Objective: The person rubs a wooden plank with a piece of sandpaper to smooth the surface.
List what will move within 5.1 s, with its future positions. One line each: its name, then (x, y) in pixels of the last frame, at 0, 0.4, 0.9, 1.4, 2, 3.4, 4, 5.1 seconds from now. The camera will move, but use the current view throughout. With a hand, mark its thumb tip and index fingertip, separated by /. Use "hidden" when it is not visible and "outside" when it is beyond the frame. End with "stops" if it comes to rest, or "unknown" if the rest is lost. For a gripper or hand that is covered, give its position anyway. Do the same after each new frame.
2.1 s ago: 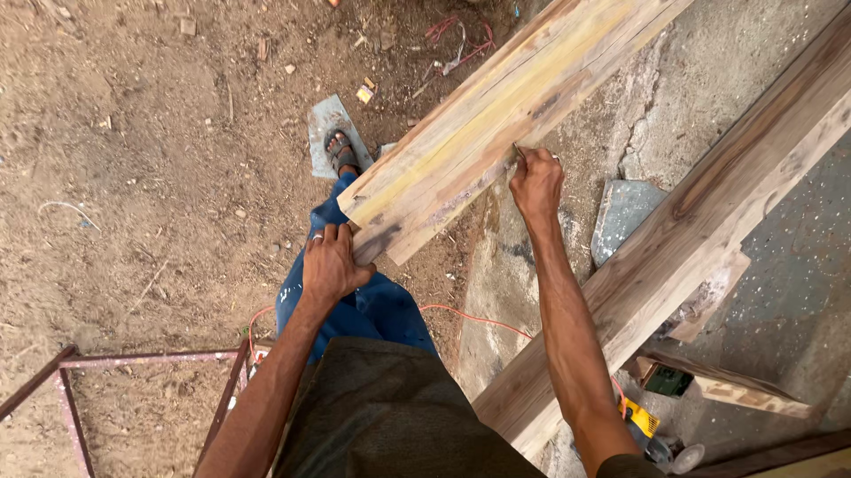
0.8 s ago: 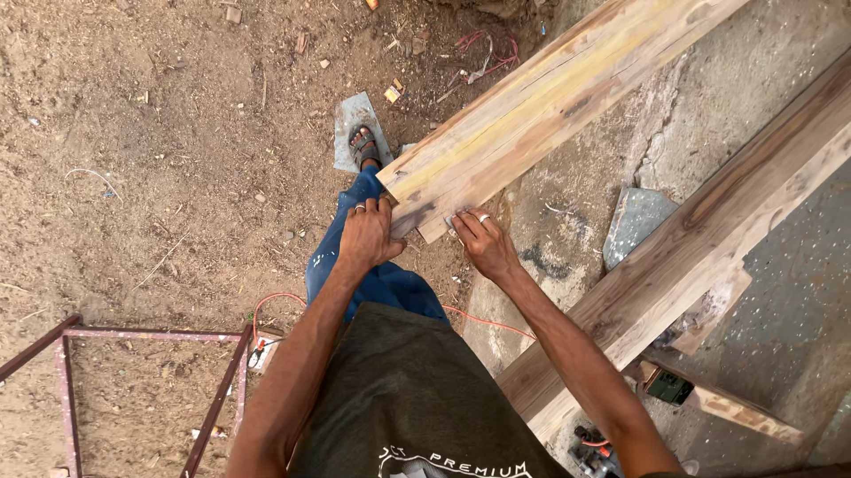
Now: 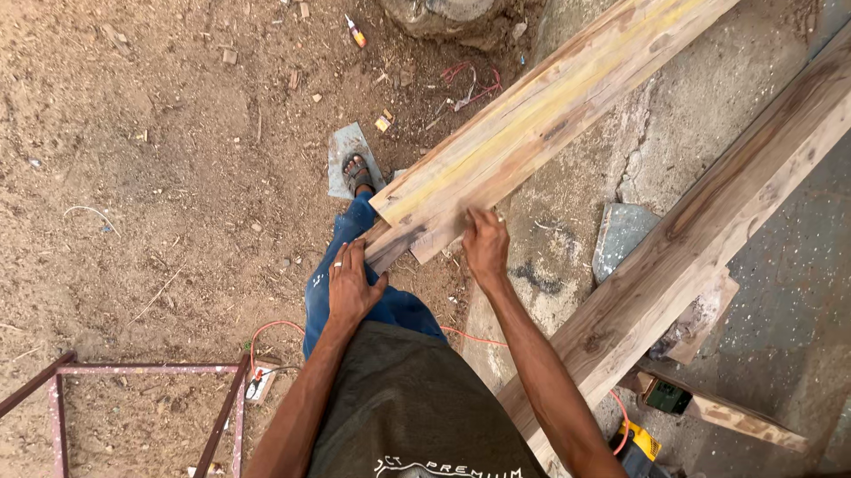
small piece of sandpaper: (468, 218) (414, 246) (440, 223) (425, 242) (396, 251) (424, 234) (419, 262) (401, 261)
left hand: (386, 275)/(362, 240) (386, 271)/(368, 235) (379, 283)/(349, 244) (375, 291)/(350, 248) (369, 291)/(349, 247) (242, 285)/(228, 268) (261, 259)/(253, 243) (141, 59)/(153, 68)
right hand: (464, 223)/(464, 212) (422, 264)/(415, 247) (453, 235)/(441, 221) (438, 244)/(430, 234) (417, 256)/(403, 245) (434, 241)/(433, 219) (416, 274)/(415, 271) (400, 265)/(402, 263)

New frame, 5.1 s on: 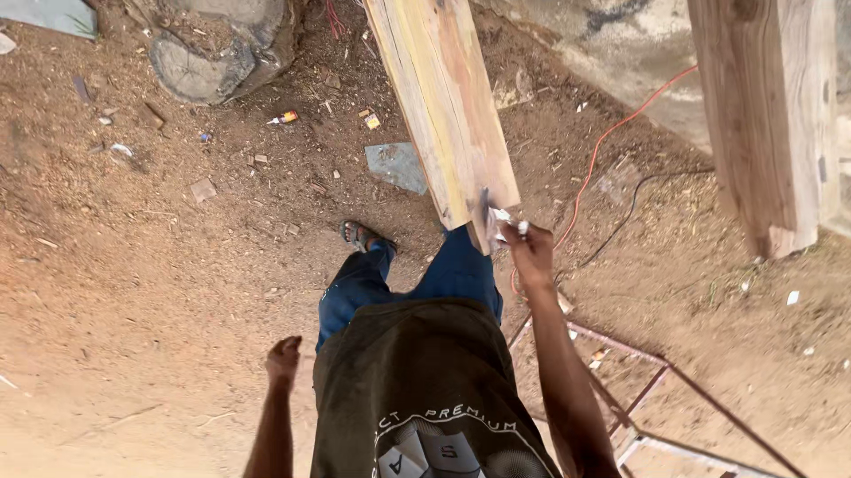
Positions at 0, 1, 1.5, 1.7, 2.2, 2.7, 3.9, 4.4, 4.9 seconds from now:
small piece of sandpaper: (501, 223) (489, 210) (461, 236) (482, 241) (447, 237) (428, 204) (439, 233) (416, 231) (437, 236)
left hand: (293, 335)/(299, 328) outside outside outside outside outside outside stops
right hand: (504, 227)/(504, 221) (485, 223)/(498, 208) (463, 244)/(454, 244) (487, 245)/(473, 247) (445, 248)/(449, 243) (399, 206)/(426, 203) (429, 238)/(445, 234) (411, 236)/(421, 225) (435, 243)/(437, 240)

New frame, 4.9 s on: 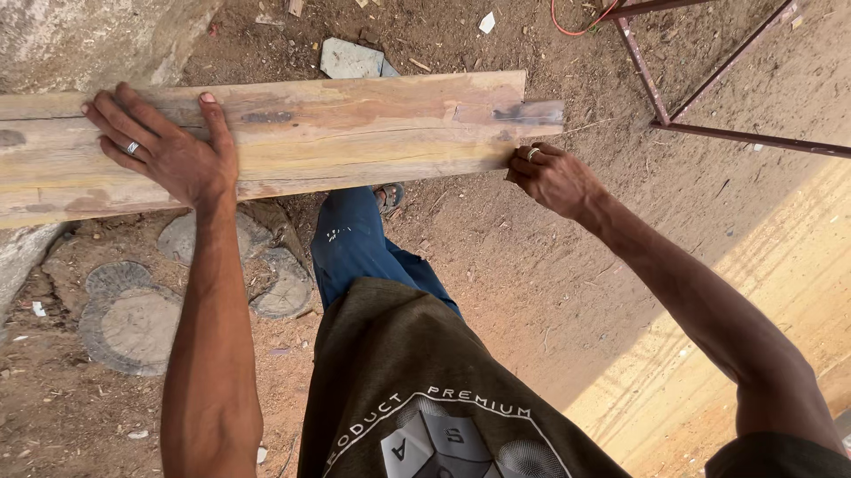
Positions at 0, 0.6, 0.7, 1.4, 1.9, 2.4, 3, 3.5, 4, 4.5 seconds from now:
small piece of sandpaper: (512, 170) (486, 208) (475, 201) (456, 153) (478, 139) (478, 116) (484, 119) (462, 117) (440, 101) (496, 109)
left hand: (199, 99)/(115, 87) (204, 100)/(114, 86) (208, 98)/(116, 87) (206, 95)/(120, 82) (206, 94)/(121, 81) (197, 84)/(109, 73) (198, 77)/(112, 66) stops
right hand: (520, 177)/(515, 170) (498, 214)/(495, 206) (487, 210)/(482, 201) (466, 178)/(458, 154) (485, 135)/(481, 144) (493, 126)/(491, 131) (493, 121)/(490, 116) (478, 131)/(465, 111) (452, 120)/(443, 96) (494, 111)/(490, 131)

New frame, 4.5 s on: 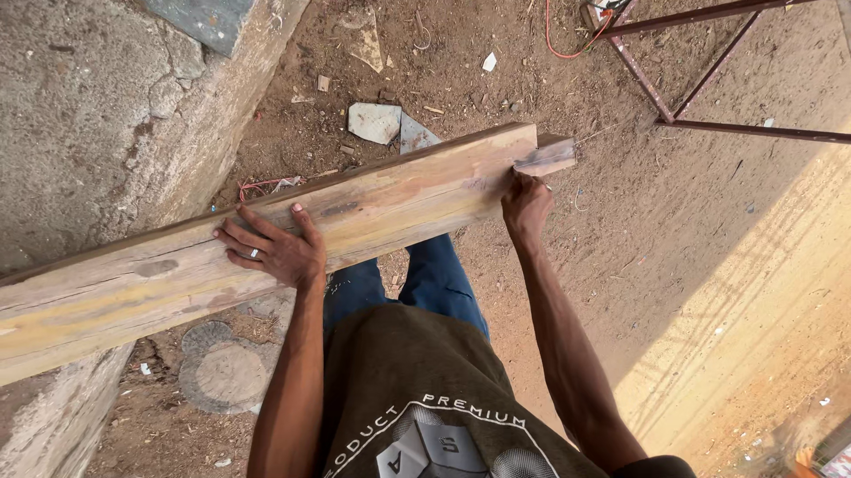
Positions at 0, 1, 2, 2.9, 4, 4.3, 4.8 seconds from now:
small piece of sandpaper: (516, 174) (455, 194) (485, 174) (422, 201) (427, 207) (443, 185) (362, 222)
left hand: (295, 206)/(238, 207) (85, 271)/(30, 293) (98, 265)/(34, 286) (99, 259)/(33, 279) (115, 261)/(48, 282) (246, 330)/(231, 326) (360, 272)/(345, 249)
right hand: (515, 177)/(513, 191) (470, 205)/(457, 189) (489, 181)/(485, 176) (438, 213)/(421, 201) (435, 217)/(432, 211) (449, 200)/(445, 196) (372, 234)/(365, 220)

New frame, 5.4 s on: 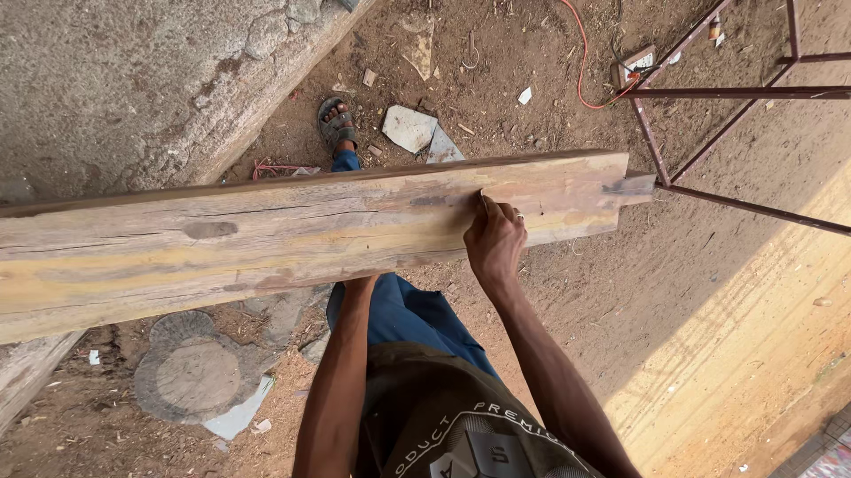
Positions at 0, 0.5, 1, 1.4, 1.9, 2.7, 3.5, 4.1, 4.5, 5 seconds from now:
small piece of sandpaper: (481, 195) (515, 211) (540, 228) (564, 237) (541, 215) (540, 207) (512, 226) (482, 229) (478, 252) (501, 224)
left hand: (390, 243)/(376, 225) (395, 233)/(384, 215) (335, 282)/(319, 271) (87, 285)/(10, 277) (99, 237)/(12, 250) (88, 229)/outside (98, 233)/(10, 243) (96, 232)/(9, 244) (107, 221)/(23, 227) (103, 230)/(13, 242)
right hand: (484, 205)/(482, 194) (520, 218)/(519, 211) (545, 232)/(546, 235) (572, 247)/(571, 235) (546, 250)/(537, 230) (544, 215)/(537, 217) (523, 245)/(510, 227) (501, 246)/(487, 227) (485, 266)/(476, 247) (504, 237)/(499, 229)

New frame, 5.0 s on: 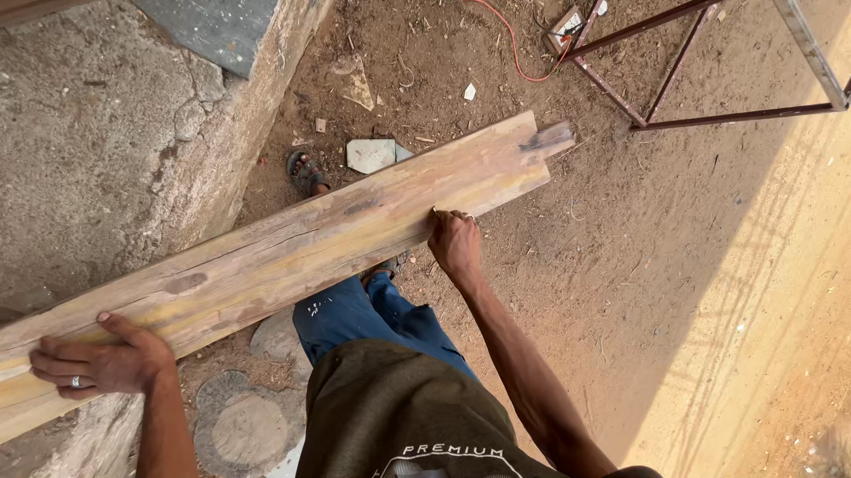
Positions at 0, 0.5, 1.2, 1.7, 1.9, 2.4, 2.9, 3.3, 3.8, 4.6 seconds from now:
small piece of sandpaper: (436, 214) (447, 249) (450, 239) (424, 229) (418, 243) (413, 244) (356, 237) (343, 254) (337, 242) (348, 231)
left hand: (101, 313)/(42, 343) (97, 310)/(36, 342) (95, 307)/(36, 336) (100, 314)/(37, 342) (100, 313)/(39, 341) (95, 318)/(41, 344) (300, 353)/(269, 376) (577, 348)/(576, 366) (548, 321)/(544, 326) (574, 299)/(570, 293)
right hand: (442, 224)/(437, 219) (455, 253)/(452, 248) (453, 252)/(452, 237) (431, 242)/(428, 235) (428, 246)/(423, 239) (430, 249)/(433, 255) (368, 233)/(349, 241) (354, 225)/(349, 255) (354, 202)/(353, 244) (362, 199)/(362, 230)

